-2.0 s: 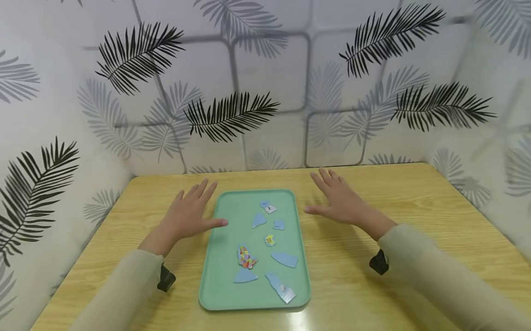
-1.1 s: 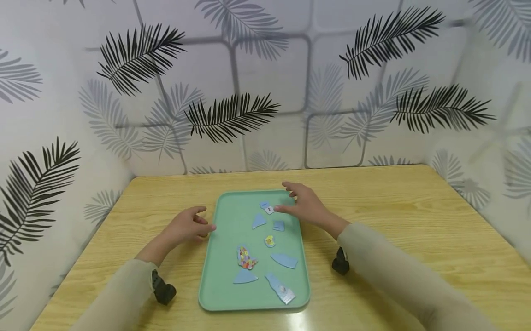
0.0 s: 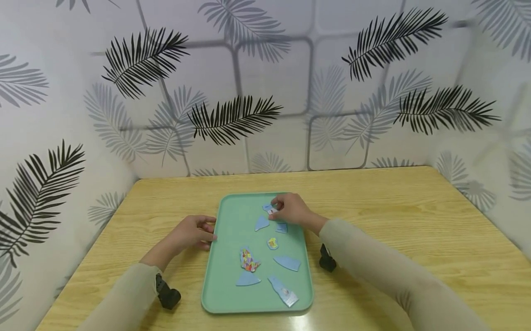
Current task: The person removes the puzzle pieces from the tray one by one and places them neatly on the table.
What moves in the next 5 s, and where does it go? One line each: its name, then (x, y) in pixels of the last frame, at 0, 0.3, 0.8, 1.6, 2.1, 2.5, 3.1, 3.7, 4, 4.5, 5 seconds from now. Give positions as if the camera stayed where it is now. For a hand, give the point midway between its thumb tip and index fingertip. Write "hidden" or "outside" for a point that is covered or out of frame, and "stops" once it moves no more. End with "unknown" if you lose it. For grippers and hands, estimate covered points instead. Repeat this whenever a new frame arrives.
blue and white patterned puzzle piece: (270, 210) (269, 209) (269, 208) (273, 203) (282, 196) (293, 191) (313, 185) (317, 186) stops
right hand: (271, 207) (271, 207) (272, 207) (276, 202) (285, 194) (297, 190) (314, 184) (317, 184) stops

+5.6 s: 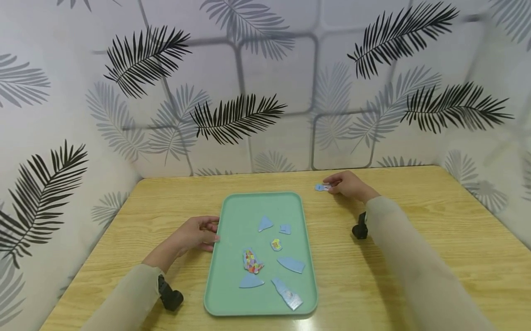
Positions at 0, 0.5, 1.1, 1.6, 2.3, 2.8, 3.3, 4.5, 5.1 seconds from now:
small squarish blue puzzle piece: (285, 229) (285, 229) (285, 229) (285, 229) (285, 229) (285, 229) (286, 229) (296, 217) (313, 203)
right hand: (323, 184) (318, 186) (305, 198) (296, 210) (288, 221) (286, 223) (286, 224) (296, 215) (312, 201)

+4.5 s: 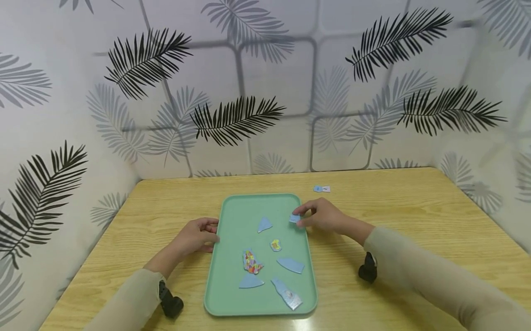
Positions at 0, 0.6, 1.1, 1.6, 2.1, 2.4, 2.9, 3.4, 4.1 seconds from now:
small squarish blue puzzle piece: (295, 218) (312, 204) (320, 199) stops
right hand: (295, 215) (311, 202) (318, 196) stops

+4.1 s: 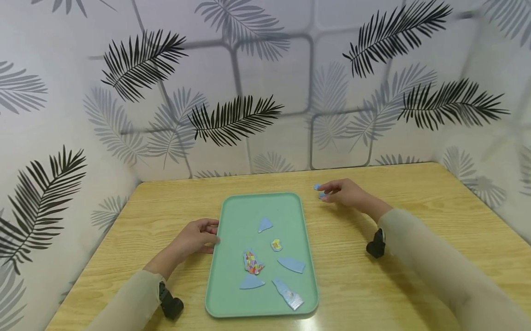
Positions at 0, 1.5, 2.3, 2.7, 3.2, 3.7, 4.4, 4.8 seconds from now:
small yellow puzzle piece: (276, 245) (276, 245) (276, 245) (276, 245) (277, 245) (277, 245) (279, 236) (290, 223)
right hand: (318, 192) (278, 228) (275, 238) (275, 241) (276, 241) (276, 241) (277, 232) (286, 219)

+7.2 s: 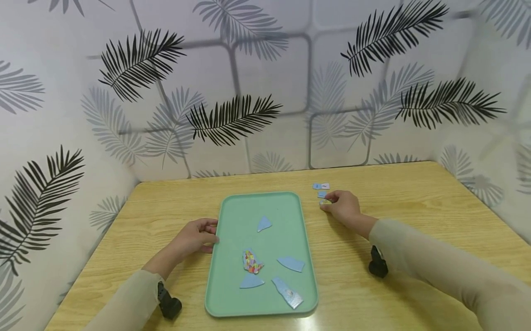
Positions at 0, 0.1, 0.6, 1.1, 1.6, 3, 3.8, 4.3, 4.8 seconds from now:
right hand: (321, 200) (320, 200) (320, 200) (320, 198) (306, 196) (266, 215) (266, 218) stops

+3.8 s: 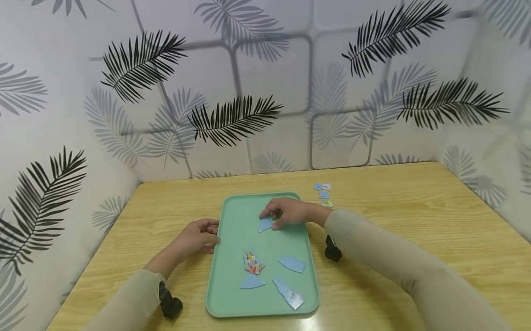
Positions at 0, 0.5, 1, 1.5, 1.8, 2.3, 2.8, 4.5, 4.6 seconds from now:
triangular blue puzzle piece: (265, 224) (266, 225) (268, 224) (275, 220) (281, 219) (295, 215) (312, 216) (331, 214) (331, 214)
right hand: (267, 219) (268, 219) (271, 218) (277, 215) (283, 213) (295, 211) (311, 214) (328, 211) (328, 211)

